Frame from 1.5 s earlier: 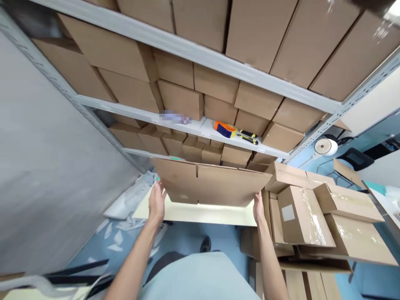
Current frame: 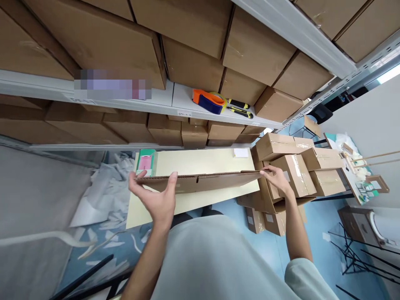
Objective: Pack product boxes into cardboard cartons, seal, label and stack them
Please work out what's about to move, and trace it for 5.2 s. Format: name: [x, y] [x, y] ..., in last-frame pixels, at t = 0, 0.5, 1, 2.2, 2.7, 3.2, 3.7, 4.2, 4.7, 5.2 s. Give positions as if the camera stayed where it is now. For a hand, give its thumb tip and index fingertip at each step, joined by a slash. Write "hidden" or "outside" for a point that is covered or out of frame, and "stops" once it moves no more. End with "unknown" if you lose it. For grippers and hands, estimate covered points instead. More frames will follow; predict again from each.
long brown cardboard carton: [200, 181] [207, 186] [218, 175] [224, 177] [228, 177] [225, 177] [225, 177] [223, 176] [219, 177] [211, 178]
left hand: [174, 173]/[133, 168] [167, 184]/[114, 176] unknown
right hand: [261, 171]/[261, 172] [258, 181]/[254, 180] [258, 167]/[267, 176] [244, 171]/[244, 164] [265, 179]/[253, 170] [253, 177]/[252, 169] [250, 176]/[254, 155] [253, 170]/[251, 168] [248, 169]/[247, 168] [242, 168]/[246, 160]

